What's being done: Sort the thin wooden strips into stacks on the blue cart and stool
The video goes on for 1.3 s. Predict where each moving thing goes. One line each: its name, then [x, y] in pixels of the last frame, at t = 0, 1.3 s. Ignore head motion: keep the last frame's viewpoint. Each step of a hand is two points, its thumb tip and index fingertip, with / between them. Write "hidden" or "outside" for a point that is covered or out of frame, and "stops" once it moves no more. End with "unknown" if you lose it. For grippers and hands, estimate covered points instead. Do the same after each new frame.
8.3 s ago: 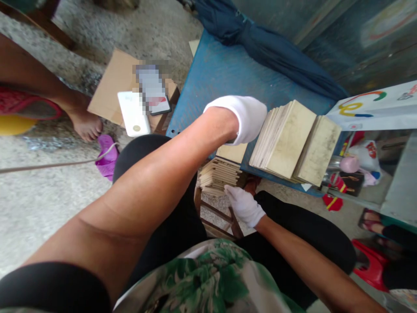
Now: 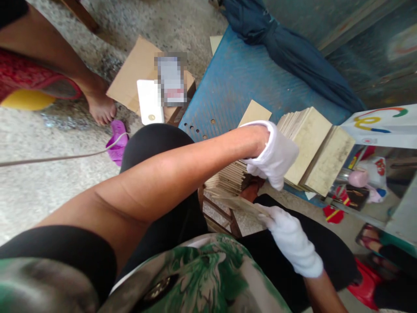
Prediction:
pale thin wooden board: [242, 208] [241, 220]
right hand: [260, 218]/[256, 209] [235, 193]/[232, 189]

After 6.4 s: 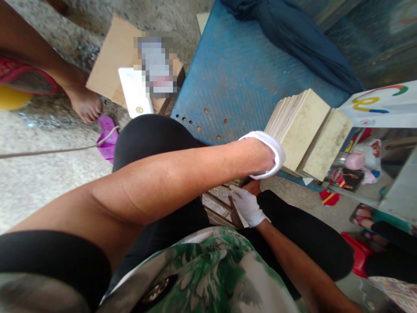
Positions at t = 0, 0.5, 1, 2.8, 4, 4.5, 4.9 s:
right hand: [233, 193]/[229, 188] [250, 188]/[249, 182] [263, 199]/[259, 191] [263, 203]/[256, 205] [257, 199]/[250, 201] [250, 199]/[245, 200] [249, 202]/[244, 204]

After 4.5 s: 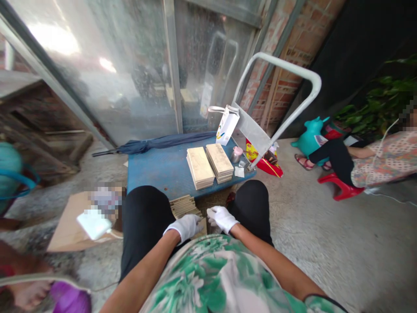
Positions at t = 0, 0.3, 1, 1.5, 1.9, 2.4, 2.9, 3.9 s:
small bunch of pale wooden boards: [200, 164] [200, 164] [200, 164] [200, 164] [200, 164] [200, 164] [200, 163] [209, 174]
left hand: [202, 228]/[201, 227] [202, 227]/[201, 227] [203, 225]/[202, 223] [199, 181]/[195, 180] [201, 179]/[198, 179] [203, 179]/[198, 180] [207, 179]/[192, 178] [215, 196]/[209, 190]
right hand: [204, 211]/[206, 216] [204, 213]/[207, 219] [215, 179]/[216, 183] [212, 170]/[213, 169] [209, 171]/[210, 171] [208, 171]/[211, 171] [206, 173]/[210, 176] [216, 179]/[220, 185]

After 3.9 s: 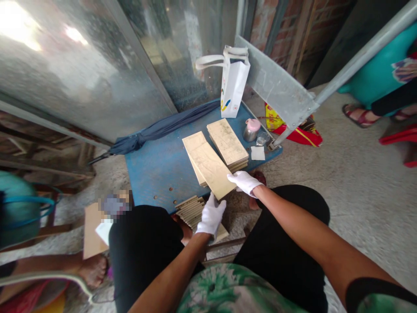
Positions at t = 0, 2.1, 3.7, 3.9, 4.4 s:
small bunch of pale wooden boards: [214, 170] [225, 196] [223, 188] stops
left hand: [225, 201]/[218, 191] [220, 207]/[218, 199] [219, 208]/[219, 202] [219, 208]/[218, 203] [202, 189]/[204, 190]
right hand: [224, 176]/[230, 182] [232, 192]/[231, 190] [229, 183]/[228, 177] [228, 184]/[228, 175] [220, 168]/[223, 173]

